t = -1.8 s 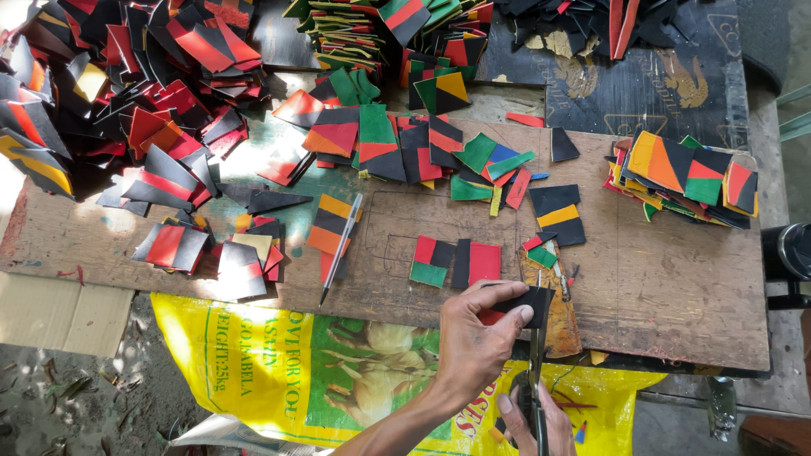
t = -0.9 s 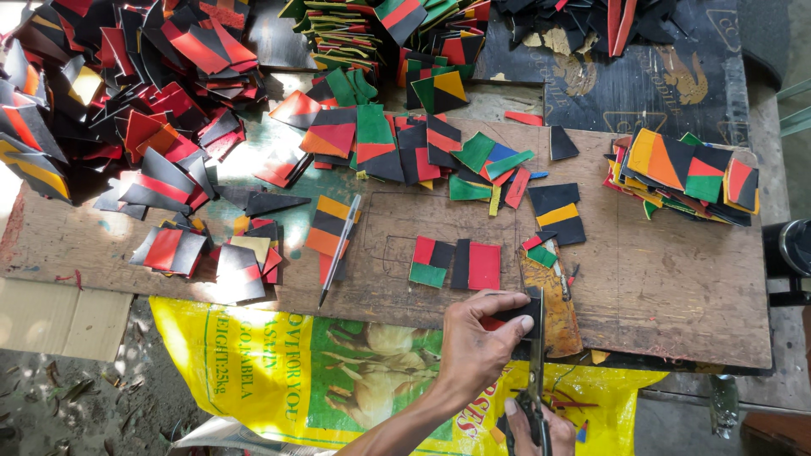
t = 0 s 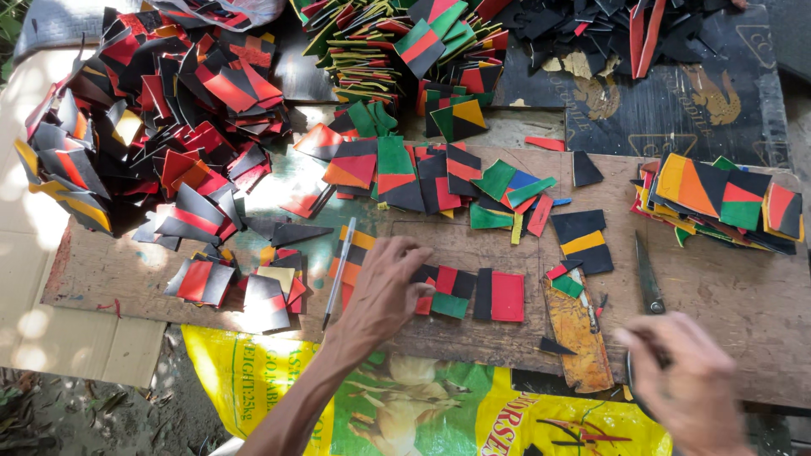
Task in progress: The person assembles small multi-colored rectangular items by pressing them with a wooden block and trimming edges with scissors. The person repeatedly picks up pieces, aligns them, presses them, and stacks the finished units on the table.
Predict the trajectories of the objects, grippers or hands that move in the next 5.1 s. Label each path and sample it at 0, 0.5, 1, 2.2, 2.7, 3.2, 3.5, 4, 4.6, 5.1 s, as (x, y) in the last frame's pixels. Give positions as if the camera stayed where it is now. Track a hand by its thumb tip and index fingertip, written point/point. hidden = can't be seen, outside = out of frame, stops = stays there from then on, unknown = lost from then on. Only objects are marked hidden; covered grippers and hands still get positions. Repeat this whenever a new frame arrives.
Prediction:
black patch with orange-red corner: (423, 289) (421, 295) (604, 192) (667, 192) (681, 186) stops
red, black and green square patch: (452, 293) (446, 295) (654, 193) (709, 193) (723, 192) (724, 194) (717, 194) (726, 197) stops
red patch with black edge band: (501, 295) (495, 295) (810, 217) (763, 210) (779, 204) (808, 201) (803, 201) (803, 205) outside (804, 207)
left hand: (429, 291)/(427, 254) (428, 284)/(429, 267) (637, 163)/(640, 152) (705, 163)/(699, 158) (660, 216)/(711, 141) (663, 219)/(724, 145) (669, 218)/(725, 150) (674, 206)/(710, 132) (648, 214)/(671, 160) (374, 326)/(379, 297)
right hand: (626, 338)/(633, 329) (486, 310)/(504, 274) outside (774, 197)/(783, 187) (716, 238)/(741, 166) (746, 241)/(780, 163) (755, 245)/(788, 171) (729, 237)/(761, 168) (761, 228)/(799, 172) (498, 336)/(504, 325)

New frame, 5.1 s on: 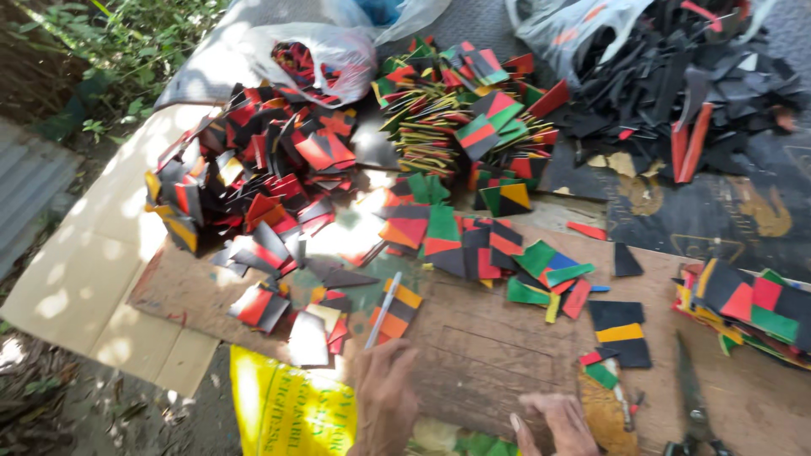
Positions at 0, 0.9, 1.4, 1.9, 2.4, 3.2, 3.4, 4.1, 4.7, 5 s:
red patch with black edge band: outside (806, 329) stops
green, orange and black patch: (444, 241) (440, 242) (497, 329) (498, 361) (487, 357) (483, 349) stops
black patch with red stripe: (265, 252) (265, 252) (265, 252) (265, 252) (265, 252) (265, 252) (265, 252) (258, 249) (437, 355) (552, 375)
clear ballpoint pen: (380, 318) (357, 305) (346, 300) stops
left hand: (403, 376)/(412, 349) (432, 251)/(435, 205) (491, 305)/(494, 284) (458, 379)/(445, 334) (456, 382)/(447, 333) (437, 369)/(432, 364) (443, 361)/(442, 354) (267, 255)/(239, 226) (414, 361)/(408, 350) (505, 399)/(501, 372)
right hand: (522, 412)/(529, 401) (517, 390)/(518, 380) (542, 386)/(545, 375) (509, 404)/(520, 374) (496, 402)/(513, 372) (540, 386)/(558, 363) (554, 371)/(565, 353) unknown

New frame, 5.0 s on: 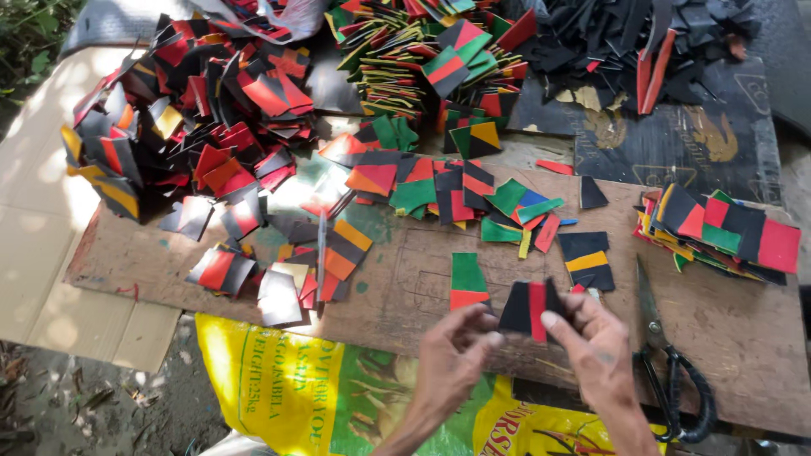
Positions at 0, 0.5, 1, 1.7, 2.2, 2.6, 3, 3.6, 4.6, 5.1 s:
black patch with red stripe: (535, 310) (554, 291) (516, 306) (509, 300) stops
left hand: (494, 337)/(487, 312) (470, 324)/(474, 298) (467, 324)/(470, 297) (446, 314)/(439, 276) (446, 315)/(438, 273) (451, 322)/(437, 281) (463, 329)/(445, 293) (479, 329)/(482, 299) (471, 332)/(455, 299) (474, 332)/(455, 300)
right hand: (545, 317)/(548, 294) (561, 301)/(580, 284) (538, 327)/(552, 294) (520, 340)/(521, 276) (523, 340)/(517, 281) (520, 340)/(514, 288) (524, 341)/(517, 288) (536, 341)/(536, 290) (515, 338)/(498, 295) (513, 338)/(508, 284)

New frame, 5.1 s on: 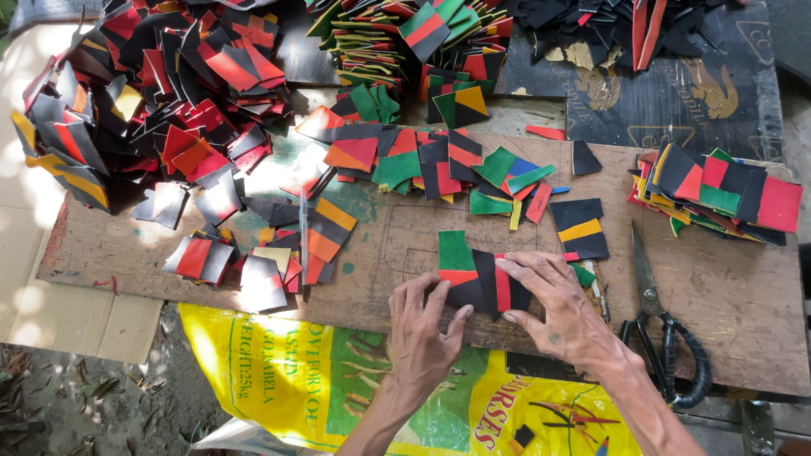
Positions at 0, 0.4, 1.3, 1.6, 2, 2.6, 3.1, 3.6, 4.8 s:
flat orange-brown wooden block: (594, 294) (594, 294) (594, 294) (585, 321) (606, 323) (545, 371) (471, 279) stops
small green scrap with yellow back: (583, 275) (583, 275) (583, 275) (583, 275) (569, 299) (558, 309) (557, 305) hidden hidden
left hand: (467, 312)/(445, 280) (438, 302)/(427, 286) (444, 307)/(437, 301) (443, 307)/(437, 301) (444, 308)/(439, 298) (498, 341)/(496, 311) (428, 262)/(422, 240) (403, 258)/(393, 244) (409, 272)/(397, 229)
right hand: (508, 316)/(501, 261) (611, 323)/(619, 300) (573, 375)/(620, 329) (573, 370)/(626, 333) (625, 345)/(640, 338) (591, 354)/(590, 344) (558, 314)/(559, 301) (531, 309)/(524, 289) (542, 303)/(525, 284)

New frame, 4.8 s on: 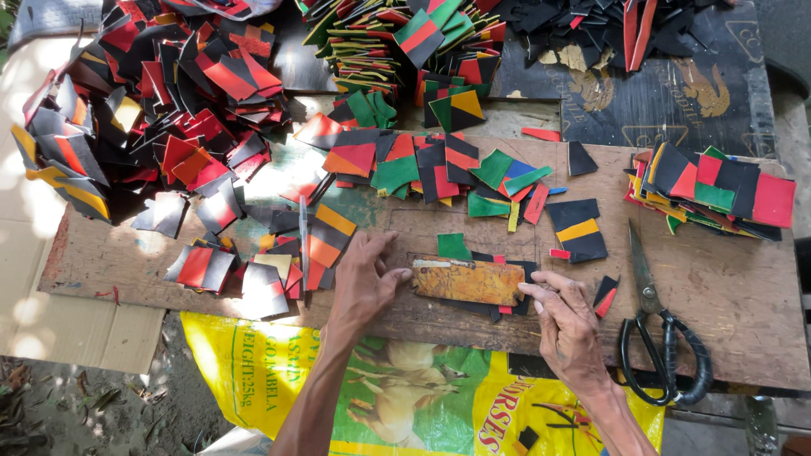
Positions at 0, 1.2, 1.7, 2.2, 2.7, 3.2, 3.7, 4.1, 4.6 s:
green, orange and black patch: (454, 247) (454, 247) (454, 247) (454, 247) (454, 247) (455, 300) (481, 291) (478, 285) (472, 286)
black patch with red stripe: (512, 281) (503, 290) (564, 268) (446, 277) (415, 279) (419, 283) (414, 283) (425, 281) (429, 281)
flat orange-brown wooden block: (469, 281) (432, 294) (343, 325) (319, 309) stops
left hand: (409, 274)/(396, 231) (382, 270)/(380, 256) (348, 250)/(343, 230) (427, 278)/(431, 257) (395, 270)/(396, 251) (401, 276)/(403, 256) (398, 279)/(400, 254) (406, 281)/(404, 256) (408, 279)/(402, 254)
right hand: (542, 302)/(524, 282) (526, 308)/(531, 259) (562, 290)/(569, 264) (494, 318)/(488, 297) (506, 321)/(508, 296) (485, 310)/(500, 294) (502, 258)/(493, 225) (487, 337)/(489, 302) (479, 342)/(466, 276)

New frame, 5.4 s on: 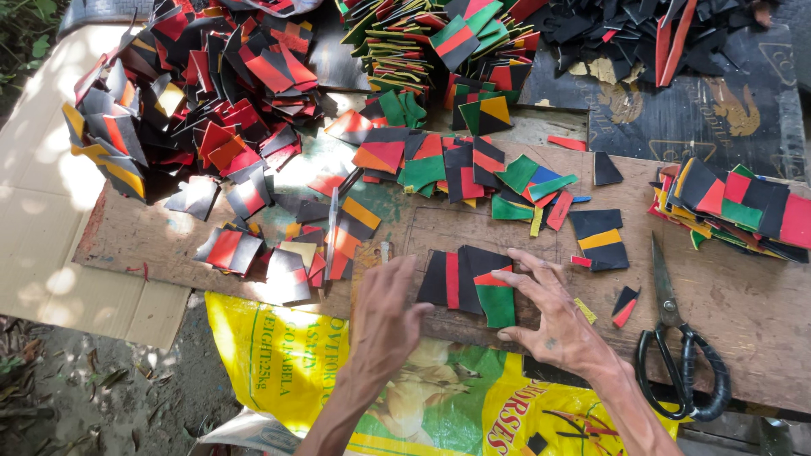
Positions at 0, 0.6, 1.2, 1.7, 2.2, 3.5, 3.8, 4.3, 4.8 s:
green, orange and black patch: (490, 285) (488, 286) (491, 286) (490, 285) (490, 283) (495, 316) stops
black patch with red stripe: (451, 280) (451, 279) (447, 278) (446, 276) (450, 263) stops
flat orange-brown wooden block: (365, 279) (365, 279) (365, 279) (365, 279) (365, 279) (497, 283) (499, 273) (506, 258) (482, 277)
left hand: (426, 306)/(413, 256) (439, 302)/(434, 247) (453, 311)/(417, 260) (446, 306)/(413, 259) (417, 310)/(379, 274) (435, 271)/(425, 245) (438, 271)/(435, 251) (479, 270)/(469, 247) (434, 272)/(428, 275)
right hand: (504, 342)/(496, 275) (496, 346)/(496, 270) (498, 342)/(507, 257) (497, 342)/(505, 257) (497, 340)/(509, 255) (538, 295)/(545, 270) (541, 284)/(550, 256) (525, 294)/(523, 258) (511, 277)/(512, 255)

